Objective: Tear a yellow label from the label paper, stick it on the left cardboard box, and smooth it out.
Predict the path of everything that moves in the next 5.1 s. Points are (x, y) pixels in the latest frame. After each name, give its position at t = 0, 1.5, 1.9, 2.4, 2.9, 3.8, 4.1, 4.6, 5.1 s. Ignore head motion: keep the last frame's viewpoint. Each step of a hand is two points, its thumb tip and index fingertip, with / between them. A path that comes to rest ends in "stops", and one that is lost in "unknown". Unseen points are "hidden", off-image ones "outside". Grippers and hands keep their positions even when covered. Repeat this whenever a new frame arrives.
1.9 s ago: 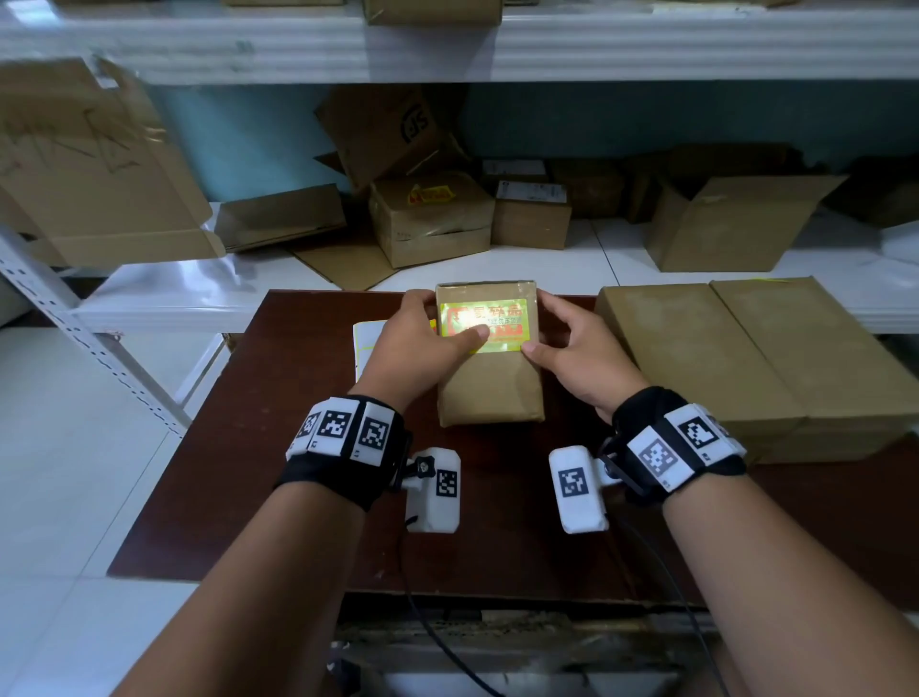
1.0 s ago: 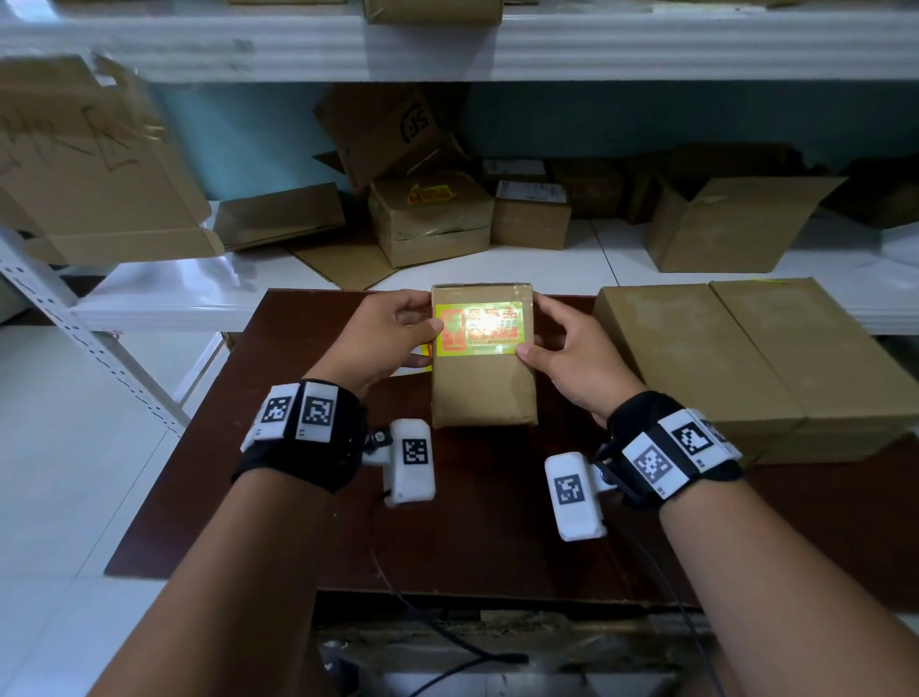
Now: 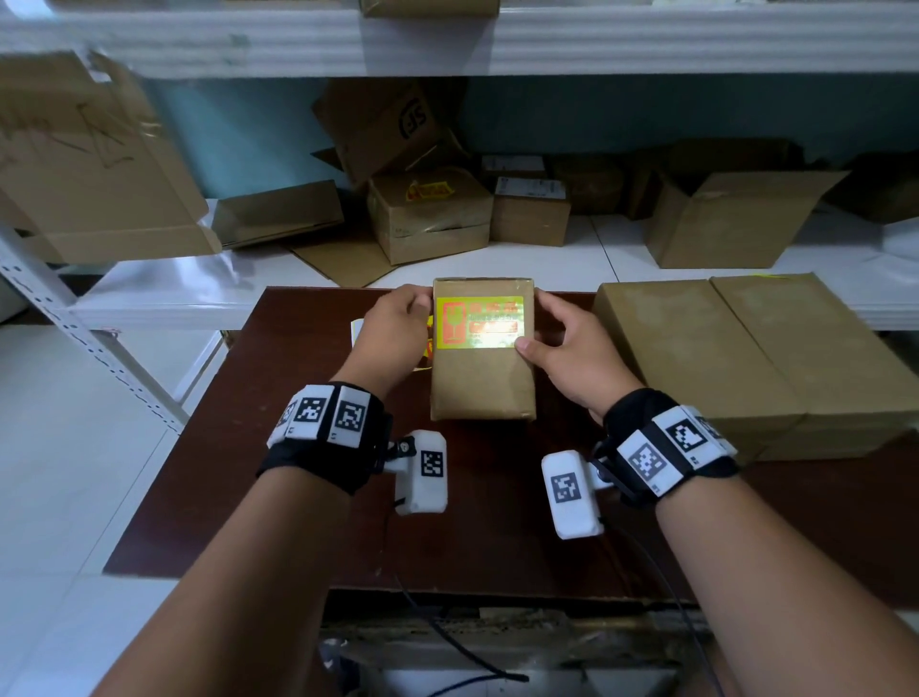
small cardboard box with yellow label: (484, 349) (512, 346) (511, 345) (500, 339) stops
left hand: (430, 291)/(444, 298) (473, 297)/(471, 281) (475, 297)/(466, 284) (459, 296)/(453, 286) (448, 300)/(445, 286) (448, 338)/(459, 293) (459, 315)/(469, 288) (467, 313)/(455, 288) (472, 311)/(453, 286)
right hand: (515, 340)/(529, 282) (535, 272)/(532, 289) (554, 296)/(547, 281) (509, 313)/(511, 300) (523, 309)/(519, 291) (543, 311)/(530, 291) (501, 323)/(517, 301) (517, 306)/(521, 297) (506, 311)/(524, 299)

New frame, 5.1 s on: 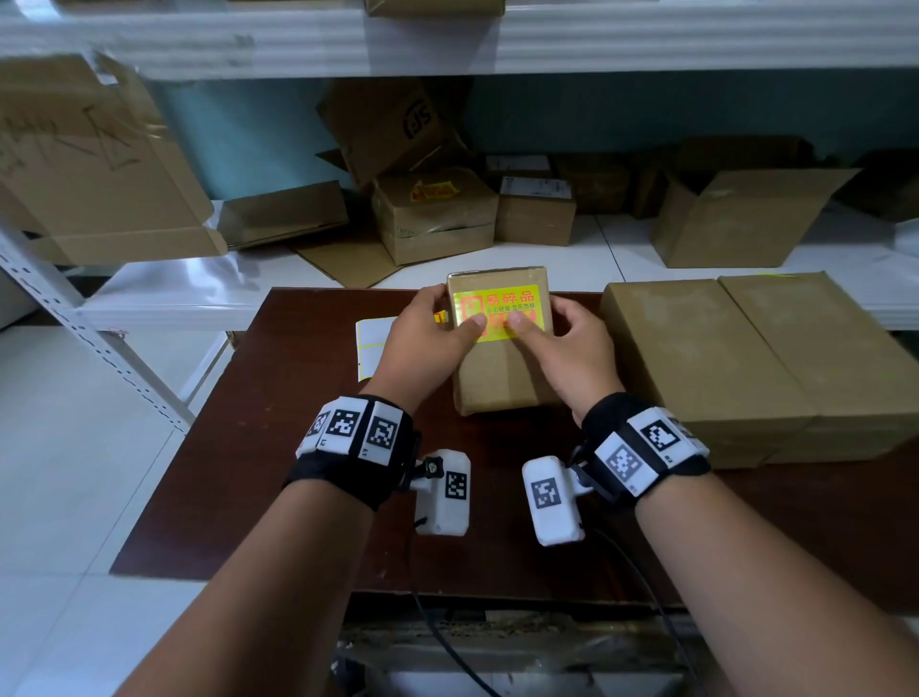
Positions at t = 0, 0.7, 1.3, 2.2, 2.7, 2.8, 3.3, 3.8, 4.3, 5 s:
left hand: (477, 312)/(458, 286) (480, 315)/(454, 281) (494, 329)/(472, 289) (463, 289)/(441, 290) (471, 270)/(473, 291) (482, 275)/(470, 281) (463, 285)/(453, 289) (483, 293)/(457, 292) (477, 296)/(456, 294) (468, 351)/(473, 289)
right hand: (511, 312)/(530, 299) (504, 322)/(555, 260) (549, 285)/(541, 278) (507, 310)/(510, 297) (511, 289)/(554, 297) (524, 289)/(548, 300) (551, 281)/(530, 311) (532, 291)/(540, 292) (518, 298)/(545, 290) (473, 328)/(531, 287)

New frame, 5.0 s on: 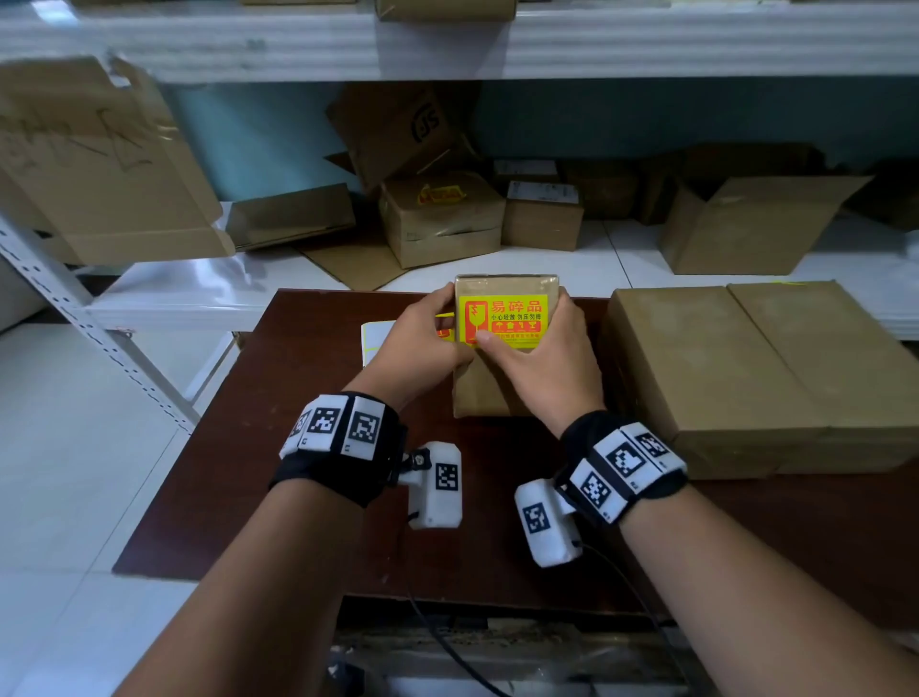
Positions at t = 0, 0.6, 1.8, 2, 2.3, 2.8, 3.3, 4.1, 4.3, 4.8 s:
small cardboard box with yellow label: (504, 345) (493, 344) (507, 356) (507, 354) (509, 363) (506, 360) (507, 357) (507, 347) (504, 350) (471, 350)
left hand: (474, 355)/(479, 293) (482, 325)/(461, 288) (485, 299)/(455, 293) (448, 296)/(461, 296) (491, 295)/(461, 300) (464, 281)/(459, 302) (461, 287)/(463, 296) (470, 345)/(485, 300) (472, 325)/(478, 304) (464, 288)/(428, 288)
right hand: (479, 333)/(537, 293) (529, 318)/(537, 283) (560, 291)/(557, 273) (544, 281)/(551, 275) (509, 307)/(558, 294) (558, 285)/(550, 289) (558, 289)/(559, 279) (478, 344)/(540, 290) (515, 332)/(530, 291) (512, 325)/(522, 278)

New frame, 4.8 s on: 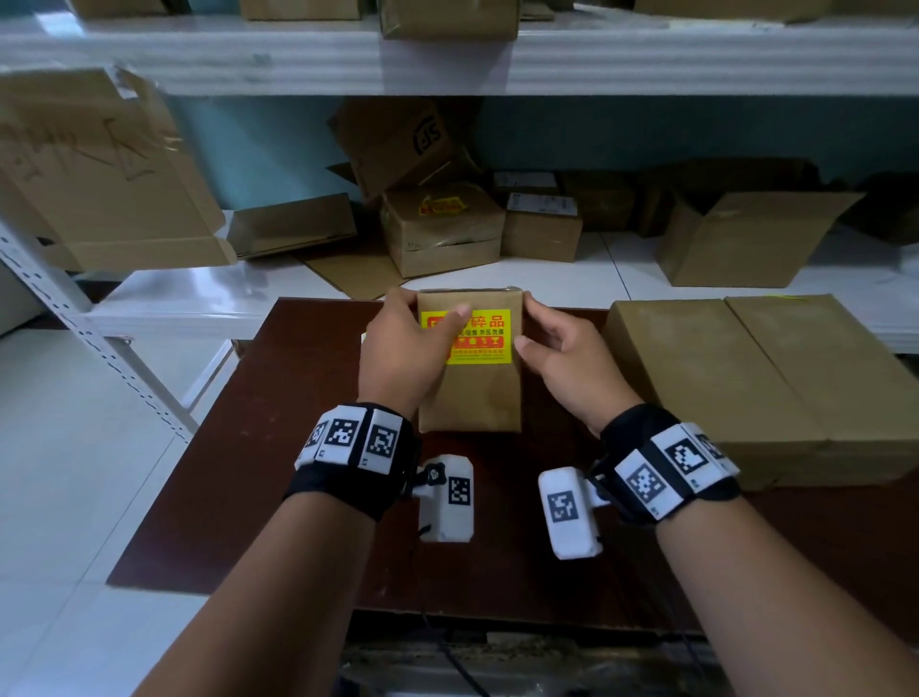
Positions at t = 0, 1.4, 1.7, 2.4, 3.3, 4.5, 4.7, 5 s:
small cardboard box with yellow label: (471, 361) (522, 362) (519, 361) (521, 362) (518, 351) (521, 339) (520, 339) (511, 340)
left hand: (464, 299)/(429, 298) (473, 289)/(483, 312) (467, 288)/(481, 307) (465, 292)/(482, 309) (468, 294)/(485, 305) (472, 293)/(480, 278) (493, 291)/(505, 287) (469, 296)/(468, 279)
right hand: (512, 336)/(522, 289) (534, 305)/(562, 297) (566, 289)/(551, 302) (561, 291)/(563, 286) (494, 339)/(572, 267) (541, 300)/(568, 262) (494, 335)/(552, 277) (551, 312)/(552, 277)

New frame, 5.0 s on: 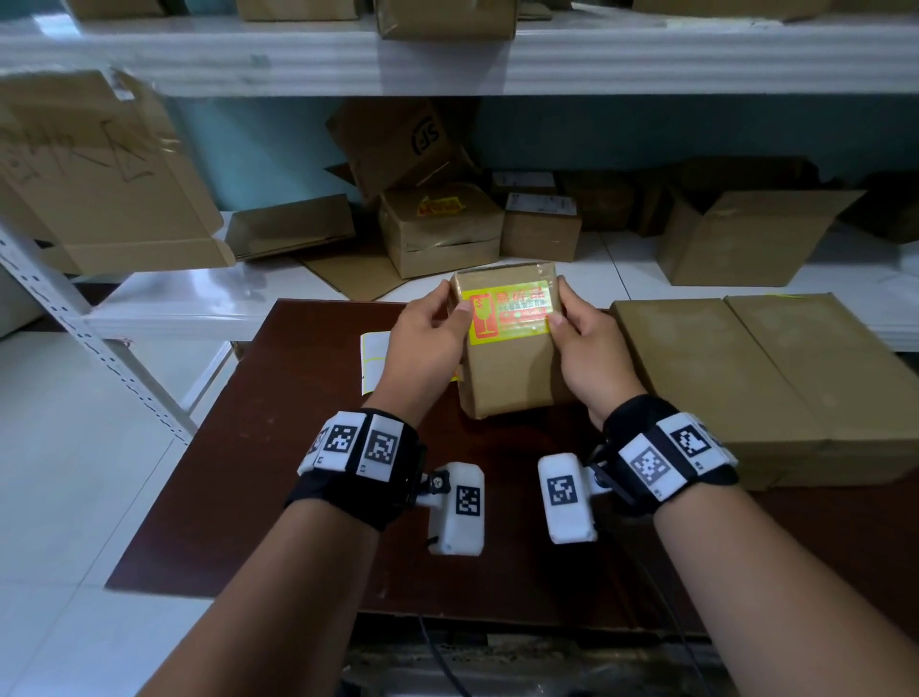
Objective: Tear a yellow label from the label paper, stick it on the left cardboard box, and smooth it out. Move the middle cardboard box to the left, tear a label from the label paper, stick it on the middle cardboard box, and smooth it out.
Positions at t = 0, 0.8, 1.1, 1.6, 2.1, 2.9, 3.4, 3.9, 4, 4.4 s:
small cardboard box with yellow label: (510, 341) (501, 345) (489, 330) (486, 343) (551, 344) (569, 372) (569, 372) (537, 340) (565, 341) (686, 332)
plain rectangular cardboard box: (708, 387) (708, 387) (708, 387) (708, 387) (708, 387) (687, 379) (449, 284) (419, 347) (446, 348) (556, 354)
left hand: (468, 297)/(467, 279) (454, 327)/(452, 300) (470, 323)/(471, 281) (458, 338)/(451, 308) (503, 300)/(514, 278) (676, 358)/(647, 338) (415, 247)/(406, 268) (386, 314)/(399, 334) (414, 316)/(424, 335) (530, 321)/(527, 323)
right hand: (550, 313)/(551, 277) (533, 313)/(552, 305) (527, 326)/(523, 308) (520, 340)/(528, 320) (600, 275)/(593, 262) (710, 296)/(712, 290) (584, 265)/(570, 257) (527, 323)/(519, 324) (547, 312)/(541, 319) (599, 307)/(606, 305)

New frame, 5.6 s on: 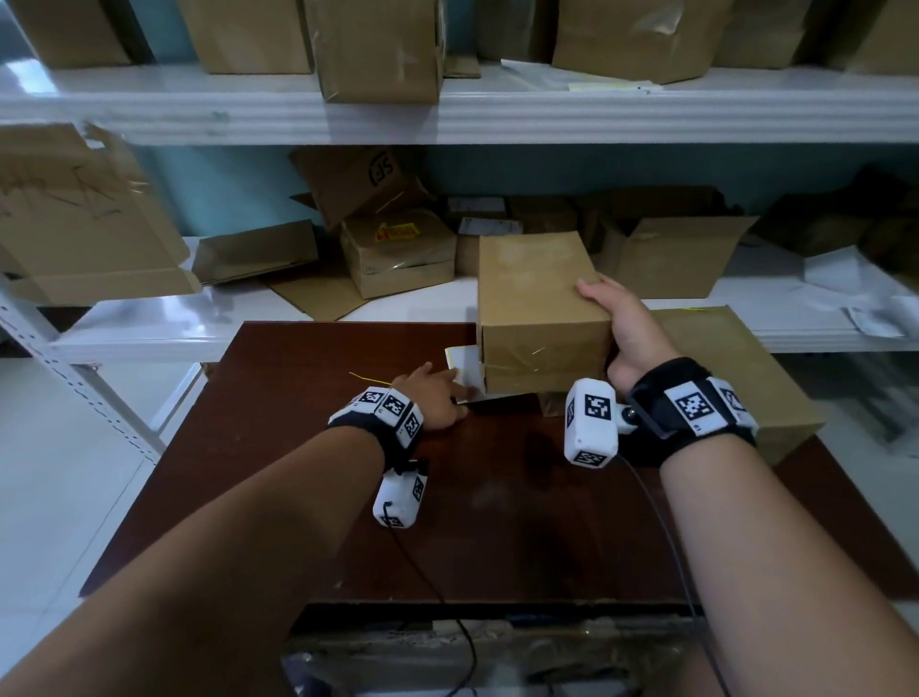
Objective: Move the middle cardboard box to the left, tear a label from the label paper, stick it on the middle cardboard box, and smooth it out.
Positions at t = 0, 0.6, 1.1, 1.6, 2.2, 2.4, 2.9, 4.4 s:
plain rectangular cardboard box: (540, 312) (435, 342) (492, 343) (469, 375) (463, 398) (465, 398) (469, 406) (458, 426)
label sheet with yellow stickers: (465, 369) (430, 373) (401, 377) (383, 368) (383, 394) (383, 392) (379, 369) (439, 326)
left hand: (470, 407)/(475, 390) (365, 398)/(367, 370) (379, 399)/(366, 407) (362, 378)/(355, 360) (371, 376)/(366, 344) (367, 380)/(383, 364) (361, 366)/(362, 353) (402, 357)/(405, 328)
right hand: (573, 280)/(572, 273) (469, 311)/(474, 312) (515, 316)/(532, 306) (492, 360)/(522, 337) (477, 371)/(511, 343) (481, 378)/(510, 349) (490, 382)/(508, 351) (482, 345)/(501, 335)

